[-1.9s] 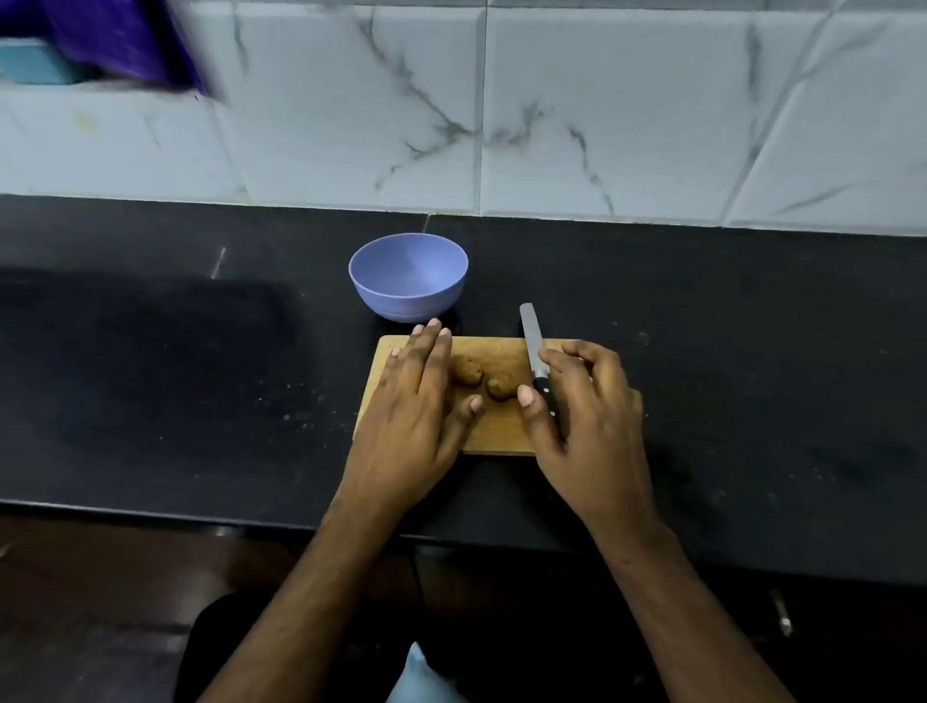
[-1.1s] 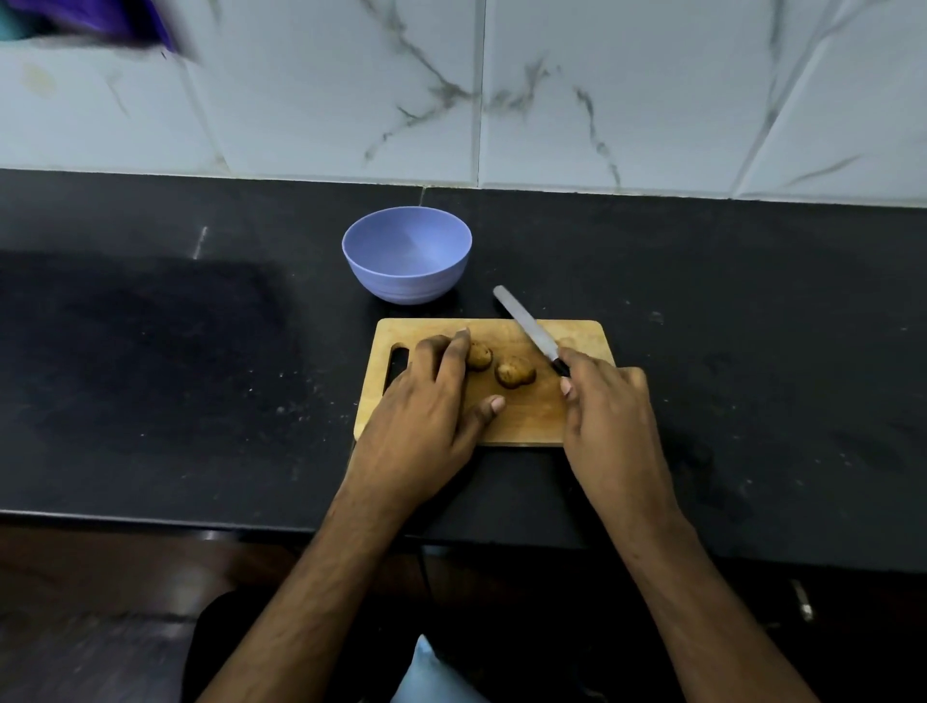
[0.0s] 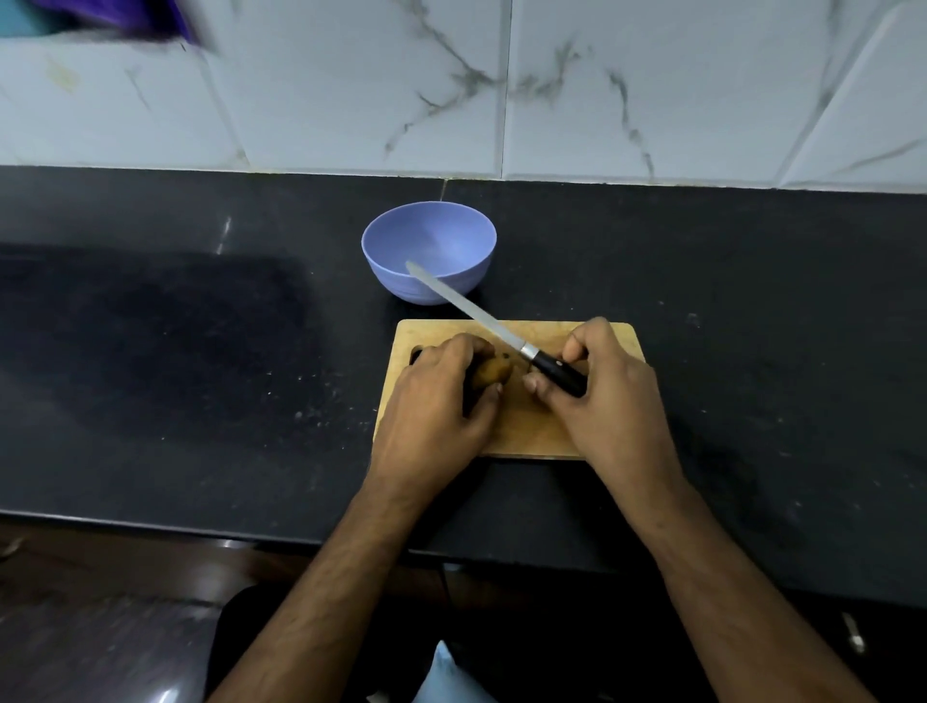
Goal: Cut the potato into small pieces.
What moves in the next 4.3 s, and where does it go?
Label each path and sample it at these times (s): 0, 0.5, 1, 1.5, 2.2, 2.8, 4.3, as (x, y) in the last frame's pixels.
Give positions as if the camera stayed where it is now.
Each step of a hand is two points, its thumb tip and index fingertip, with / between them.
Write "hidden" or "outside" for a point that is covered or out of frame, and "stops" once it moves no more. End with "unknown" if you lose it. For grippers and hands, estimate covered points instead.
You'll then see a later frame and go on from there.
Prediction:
knife with black handle: (495, 328) (615, 252) (550, 329) (555, 376) (532, 399) (508, 384) (552, 391)
small brown potato: (491, 371) (494, 366) (495, 371) (497, 374) (489, 379) (485, 378) (468, 379)
small brown potato: (537, 380) (587, 341) stops
left hand: (495, 389)/(489, 361) (500, 369)/(494, 343) (499, 386)/(491, 362) (501, 384)/(497, 359) (499, 386)/(492, 368) (488, 388)/(489, 380) (483, 384)/(472, 339)
right hand: (526, 378)/(570, 360) (607, 310)/(614, 312) (566, 380)/(554, 392) (568, 425)/(564, 433) (558, 438)/(563, 457) (546, 432)/(542, 426) (567, 439)/(572, 447)

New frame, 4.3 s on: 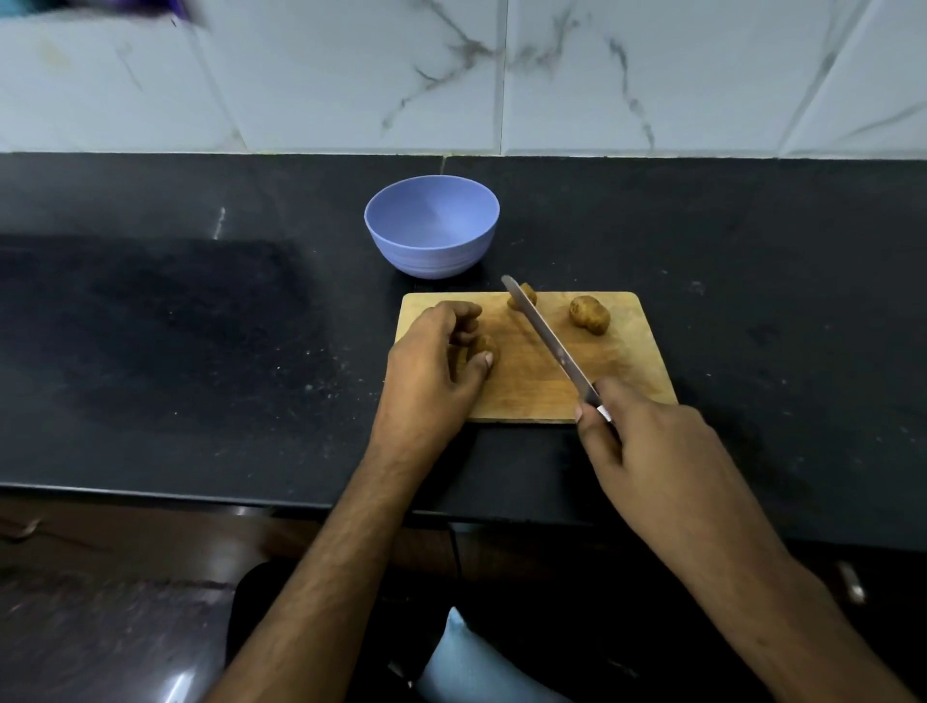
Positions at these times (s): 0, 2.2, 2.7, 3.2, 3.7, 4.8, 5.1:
knife with black handle: (561, 354) hidden (539, 413) (535, 372) (526, 370) (531, 393) (545, 409)
left hand: (491, 352)/(479, 308) (478, 354)/(482, 340) (467, 351)/(464, 313) (495, 348)/(481, 326) (490, 350)/(483, 334) (485, 353)/(471, 322) (494, 357)/(476, 332)

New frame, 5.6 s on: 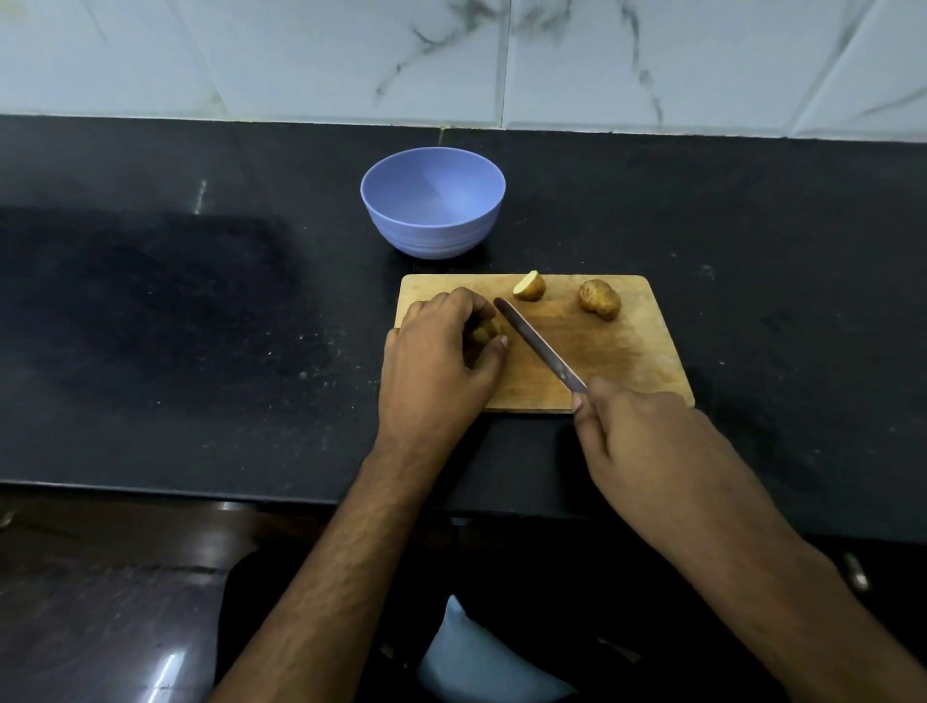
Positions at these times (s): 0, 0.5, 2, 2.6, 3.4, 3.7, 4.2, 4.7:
knife with black handle: (547, 354) (536, 352) (566, 365) (534, 378) (567, 358) (581, 361) (604, 335) (603, 331)
small brown potato: (482, 332) (482, 332) (467, 336) (455, 332) (462, 339) (489, 348) stops
bunch of potato slices: hidden hidden (494, 328) (494, 325) (507, 321) (509, 318) (515, 304) (476, 305)
left hand: (506, 338)/(496, 321) (505, 343)/(496, 325) (480, 339)/(475, 306) (455, 336)/(460, 301) (461, 338)/(483, 303) (460, 345)/(485, 299) (540, 311)/(530, 283) (507, 298)/(496, 285)
right hand: (570, 391)/(576, 409) (562, 390)/(565, 399) (591, 392)/(596, 416) (562, 400)/(567, 420) (587, 392)/(589, 410) (601, 394)/(602, 413) (620, 369)/(626, 384) (622, 366)/(620, 372)

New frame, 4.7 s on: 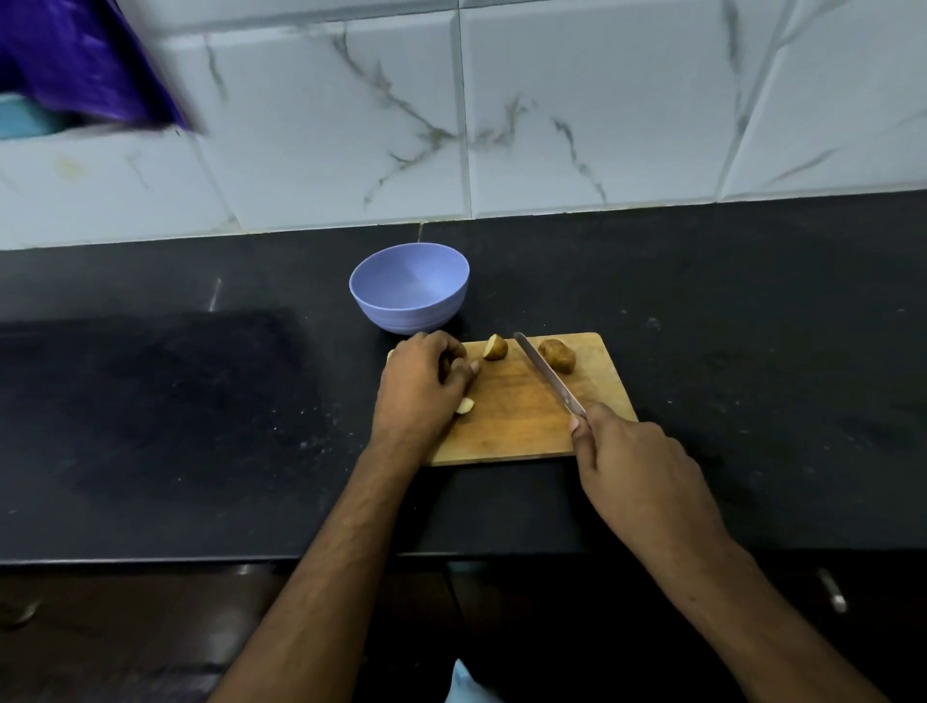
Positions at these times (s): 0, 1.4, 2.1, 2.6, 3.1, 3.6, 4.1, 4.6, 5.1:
knife with black handle: (556, 383) (555, 383) (554, 420) (553, 421) (553, 423) (554, 420) (537, 407) (562, 444) (557, 438)
cut potato half: (495, 348) (502, 386) (506, 395) (506, 394) (506, 395) (508, 396) (508, 395) (504, 400) (500, 402)
left hand: (476, 362)/(467, 351) (508, 392)/(500, 372) (510, 397)/(508, 376) (512, 397)/(507, 388) (513, 397)/(510, 374) (517, 396)/(515, 387) (514, 399)/(508, 390) stops
right hand: (573, 411)/(577, 417) (578, 414)/(586, 426) (570, 444)/(575, 463) (572, 445)/(574, 463) (570, 450)/(571, 463) (571, 443)/(578, 466) (565, 441)/(568, 451) (602, 480)/(598, 489) (581, 461)/(588, 482)

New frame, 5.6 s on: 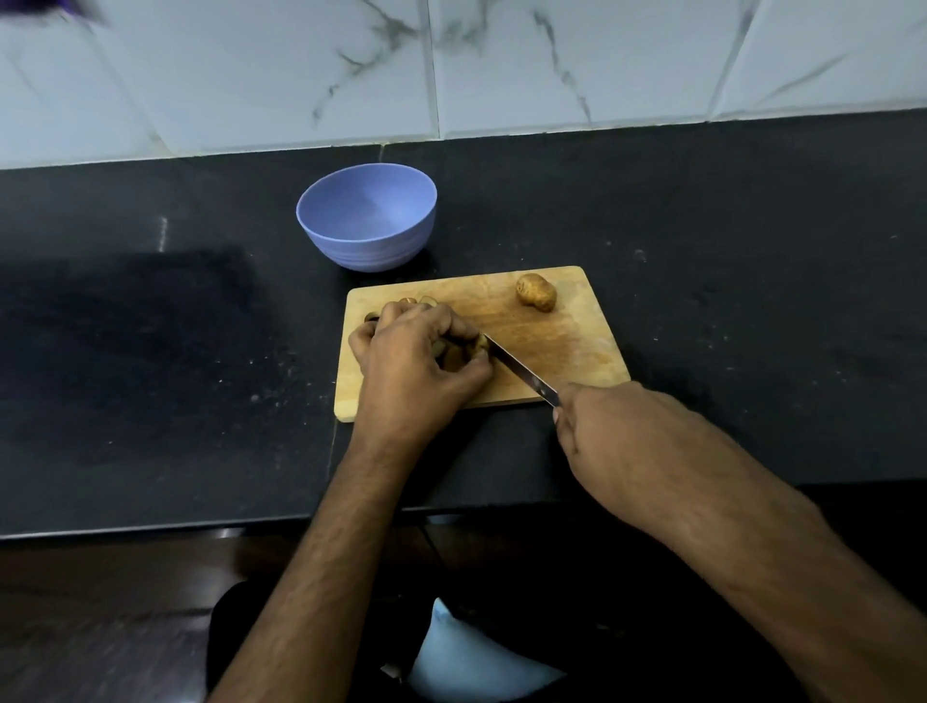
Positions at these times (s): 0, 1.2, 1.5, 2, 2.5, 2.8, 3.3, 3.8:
knife with black handle: (527, 375) (513, 384) (502, 371) (522, 408) (524, 398) (500, 389) (490, 382) (484, 378)
left hand: (488, 346)/(478, 340) (474, 355)/(464, 354) (467, 359)/(467, 352) (476, 358)/(467, 346) (470, 357)/(458, 345) (466, 356)/(459, 346) (453, 361)/(462, 357) (446, 364)/(460, 361)
right hand: (561, 403)/(558, 416) (536, 417)/(546, 435) (538, 413)/(536, 421) (559, 450)/(563, 468) (547, 431)/(582, 480) (519, 413)/(532, 448) (514, 417)/(527, 444) (507, 417)/(518, 438)

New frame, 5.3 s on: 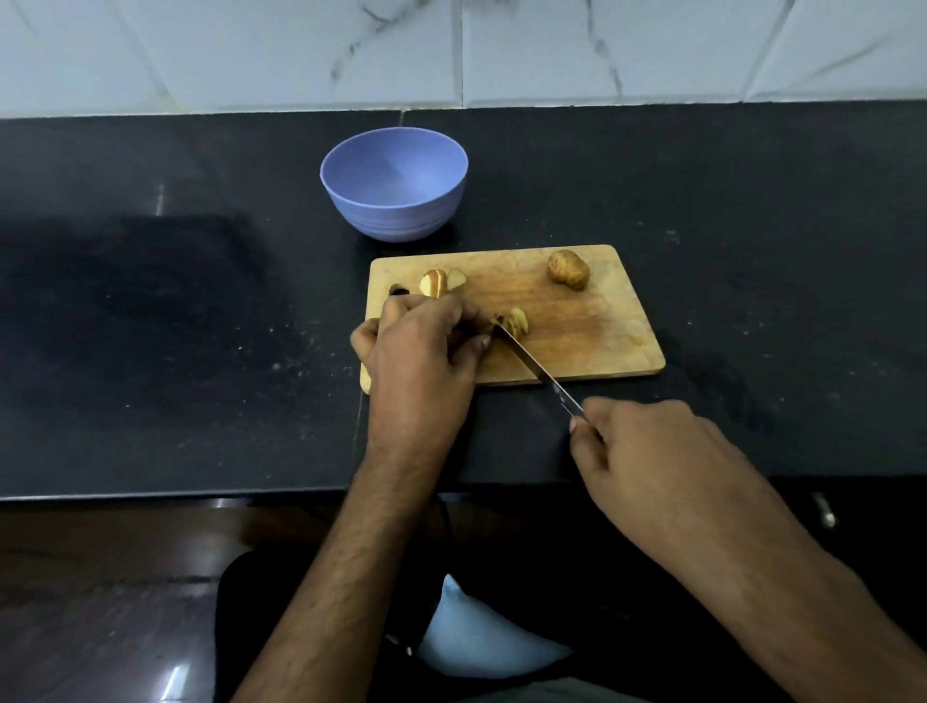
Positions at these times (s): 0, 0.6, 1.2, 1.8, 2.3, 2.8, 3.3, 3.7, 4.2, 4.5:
knife with black handle: (546, 377) (556, 368) (542, 366) (501, 368) (501, 368) (499, 358) (544, 382) (490, 371) (486, 365) (484, 363)
small brown potato: hidden (454, 317) (447, 318) (457, 333) (460, 331) stops
left hand: (487, 335)/(486, 320) (448, 304)/(467, 286) (463, 318)/(442, 298) (466, 334)/(454, 321) (463, 333)/(451, 331) (464, 330)/(456, 331) (464, 331)/(455, 329) (457, 336)/(457, 337) stops
right hand: (572, 406)/(602, 447) (574, 392)/(593, 427) (556, 386)/(570, 415) (508, 399)/(526, 415) (512, 398)/(532, 425) (524, 391)/(531, 418) (541, 411)/(574, 440) (507, 403)/(522, 430) (515, 413)/(516, 407) (529, 436)/(517, 413)

